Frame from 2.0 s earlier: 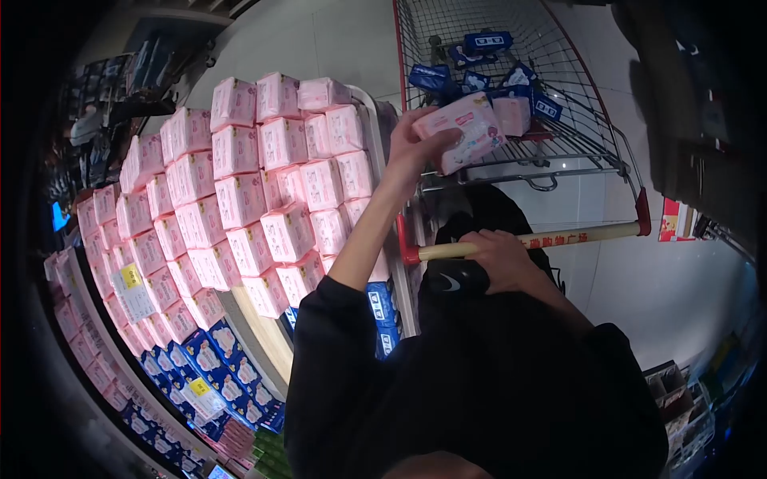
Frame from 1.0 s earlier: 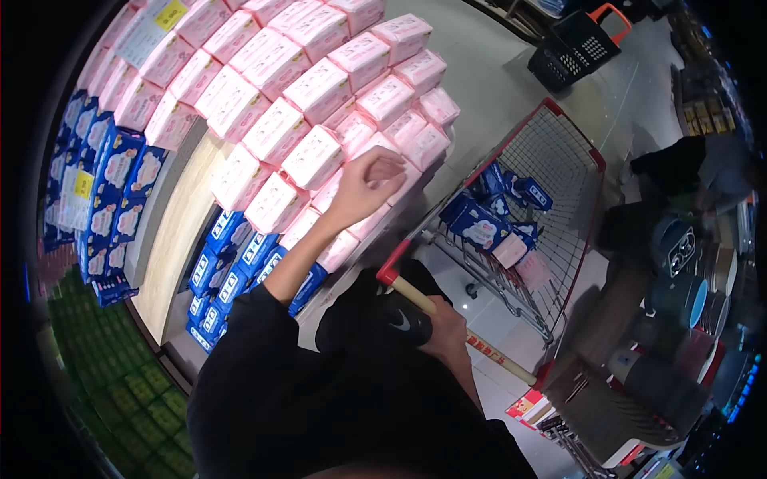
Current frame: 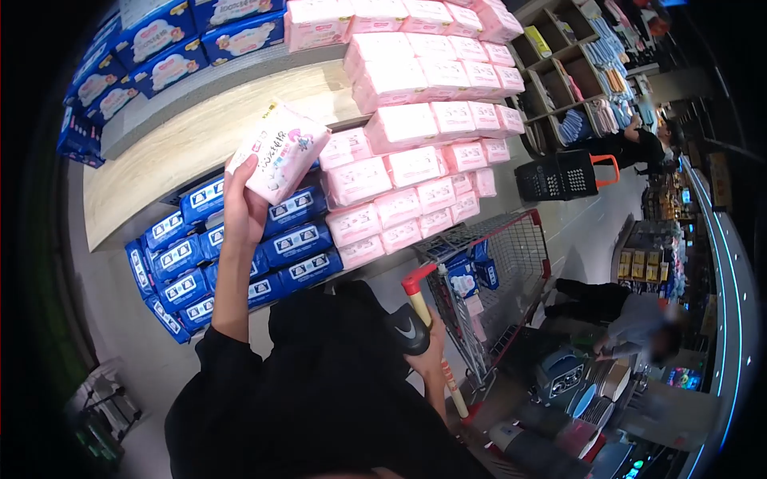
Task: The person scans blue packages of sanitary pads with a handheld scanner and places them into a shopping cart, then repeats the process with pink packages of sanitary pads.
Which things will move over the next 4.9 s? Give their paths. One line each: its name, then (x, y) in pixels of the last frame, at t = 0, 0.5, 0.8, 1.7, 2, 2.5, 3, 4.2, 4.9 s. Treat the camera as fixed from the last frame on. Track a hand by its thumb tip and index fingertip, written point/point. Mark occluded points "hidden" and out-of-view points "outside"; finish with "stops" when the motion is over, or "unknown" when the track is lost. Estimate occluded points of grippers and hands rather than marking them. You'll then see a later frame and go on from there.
pink sanitary pad package: (279, 151) (267, 200) (270, 218) (251, 204) (265, 205) (276, 217) (266, 207) (400, 262) (493, 325)
black handheld barcode scanner: (406, 329) (346, 331) (364, 313) (353, 309) (354, 308) (357, 305) (355, 305) (430, 322) (423, 327)
left hand: (249, 156)/(253, 139) (230, 213)/(242, 191) (260, 251)/(231, 195) (214, 208)/(255, 193) (234, 205)/(243, 198) (233, 209)/(253, 198) (231, 222)/(293, 208) (414, 271)/(409, 235) (503, 331)/(493, 313)
right hand: (404, 337)/(416, 314) (347, 348)/(349, 332) (357, 338)/(372, 315) (350, 328)/(356, 321) (349, 324)/(355, 316) (352, 323)/(358, 314) (356, 320)/(359, 302) (426, 339)/(437, 325) (421, 341)/(431, 322)

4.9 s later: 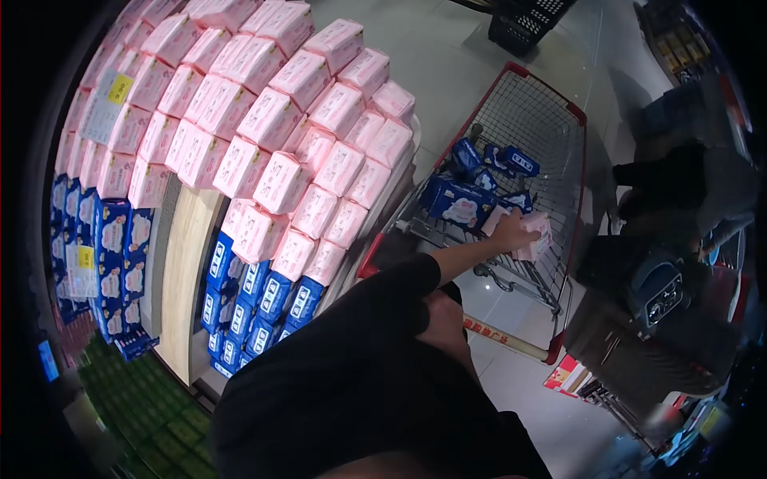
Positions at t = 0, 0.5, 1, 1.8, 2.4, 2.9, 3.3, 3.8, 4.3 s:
pink sanitary pad package: (259, 235) (259, 235) (258, 233) (214, 312) (206, 327) (215, 306) (234, 307) (222, 351) (228, 313)
black handheld barcode scanner: (390, 312) (398, 311) (371, 316) (358, 301) (350, 300) (354, 304) (325, 324) stops
left hand: (537, 240)/(519, 221) (375, 224)/(364, 213) (262, 262)/(237, 244) (197, 332)/(203, 313) (194, 348)/(186, 312) (198, 325)/(208, 300) (210, 319)/(221, 299) (205, 344)/(212, 317) (215, 321)/(226, 302)
right hand: (409, 320)/(414, 293) (401, 319)/(408, 296) (368, 320)/(370, 290) (356, 323)/(366, 295) (348, 317)/(348, 298) (353, 326)/(355, 295) (332, 353)/(328, 321) (326, 349)/(316, 337) (332, 349)/(324, 335)

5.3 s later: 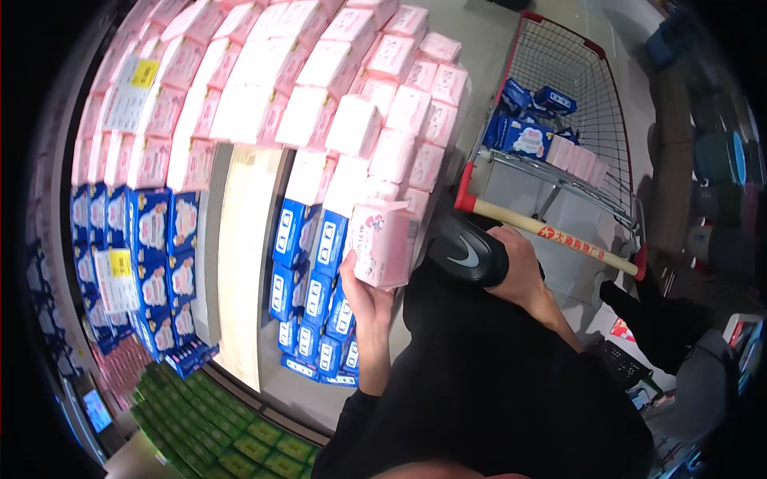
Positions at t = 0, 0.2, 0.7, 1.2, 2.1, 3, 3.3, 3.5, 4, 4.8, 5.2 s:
pink sanitary pad package: (382, 243) (403, 212) (533, 106) (539, 128) (550, 117) stops
pink sanitary pad package: (354, 126) (354, 126) (354, 126) (354, 126) (354, 126) (358, 134) (322, 224) (324, 263) (317, 277) (301, 278) (315, 272)
black handheld barcode scanner: (467, 253) (497, 239) (507, 245) (513, 247) (504, 240) (508, 235) (496, 247) (449, 267) (442, 265) stops
left hand: (347, 251)/(367, 231) (391, 214)/(387, 204) (557, 114)/(549, 85) (546, 123)/(554, 112) (340, 136)/(318, 119) (367, 165)/(334, 153) (304, 247)/(288, 236) (290, 283)/(298, 254) (324, 296)/(291, 274) (283, 294)/(301, 262) (284, 284)/(299, 256)
right hand: (477, 269)/(478, 245) (506, 250)/(508, 228) (519, 256)/(520, 226) (517, 258)/(515, 226) (513, 251)/(510, 224) (510, 249)/(512, 226) (490, 254)/(489, 231) (456, 281)/(448, 266) (450, 285)/(447, 273) stops

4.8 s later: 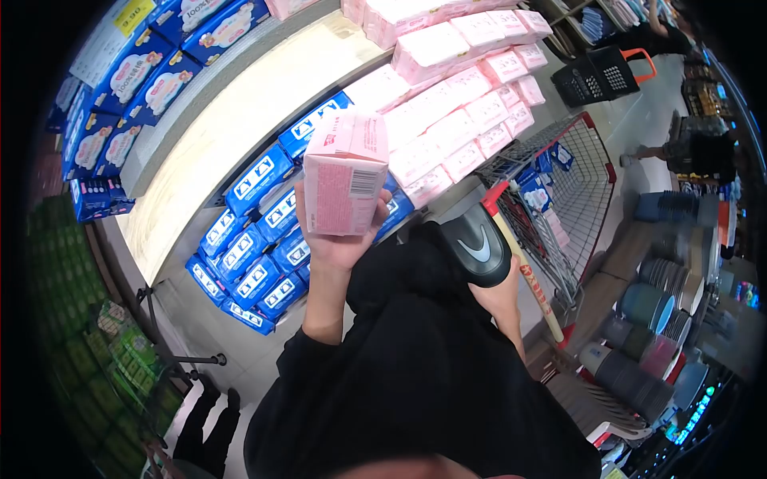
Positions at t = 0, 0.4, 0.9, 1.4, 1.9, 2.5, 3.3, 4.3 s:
pink sanitary pad package: (346, 171) (377, 174) (417, 182) (489, 174) (565, 183) (565, 187) stops
pink sanitary pad package: (430, 51) (430, 51) (430, 51) (430, 51) (430, 51) (430, 51) (436, 51) (287, 220)
black handheld barcode scanner: (475, 244) (484, 243) (487, 257) (512, 253) (510, 261) (510, 263) (511, 261) (437, 237)
left hand: (304, 176)/(359, 156) (332, 163)/(362, 149) (379, 168)/(399, 154) (484, 181)/(469, 153) (568, 190)/(564, 160) (546, 199)/(555, 197) (441, 73)/(435, 39) (306, 234)/(242, 227)
right hand: (466, 271)/(474, 253) (474, 265)/(483, 256) (480, 277)/(487, 261) (504, 277)/(516, 252) (513, 277)/(521, 252) (513, 272)/(519, 255) (510, 272)/(518, 251) (439, 265)/(437, 248)

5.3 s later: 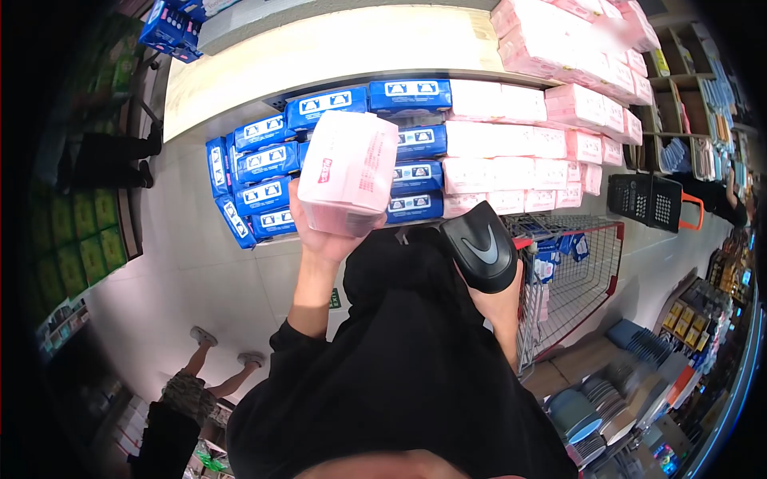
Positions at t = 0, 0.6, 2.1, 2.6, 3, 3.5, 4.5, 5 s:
pink sanitary pad package: (348, 171) (350, 163) (405, 189) (514, 213) (586, 291) (575, 295) hidden hidden
pink sanitary pad package: (535, 51) (535, 51) (535, 51) (535, 51) (535, 51) (535, 51) (526, 83) (339, 168)
black handheld barcode scanner: (481, 247) (483, 249) (472, 277) (506, 305) (494, 301) (501, 303) (495, 302) (466, 267)
left hand: (297, 171)/(371, 149) (322, 163)/(378, 153) (369, 187)/(378, 173) (515, 222)/(505, 192) (573, 288)/(591, 286) (567, 296)/(580, 297) (488, 96)/(512, 77) (308, 188)/(337, 154)
right hand: (459, 263)/(472, 244) (465, 268)/(476, 251) (461, 309)/(474, 287) (503, 313)/(521, 295) (493, 312)/(508, 295) (498, 306)/(512, 292) (482, 298)/(507, 280) (451, 291)/(470, 265)

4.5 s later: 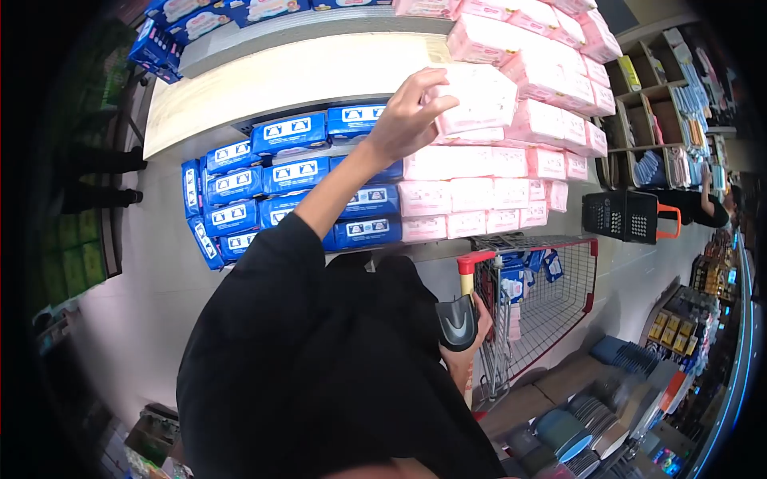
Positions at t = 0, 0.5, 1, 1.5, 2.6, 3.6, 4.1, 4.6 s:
pink sanitary pad package: (472, 99) (292, 190) (323, 224) (288, 196) (322, 215) (387, 220) (467, 259) (557, 326)
black handheld barcode scanner: (455, 322) (422, 287) (441, 282) (445, 293) (428, 292) (420, 302) (465, 322) (456, 340)
left hand: (434, 115)/(452, 93) (263, 207)/(293, 176) (316, 254)/(296, 171) (277, 189)/(331, 178) (302, 238)/(293, 159) (358, 204)/(377, 204) (440, 242)/(443, 232) (534, 323)/(551, 305)
right hand: (442, 318)/(466, 300) (408, 312)/(426, 285) (426, 299)/(436, 287) (427, 313)/(437, 301) (409, 312)/(423, 303) (408, 323)/(425, 299) (456, 342)/(470, 325) (453, 355)/(468, 341)

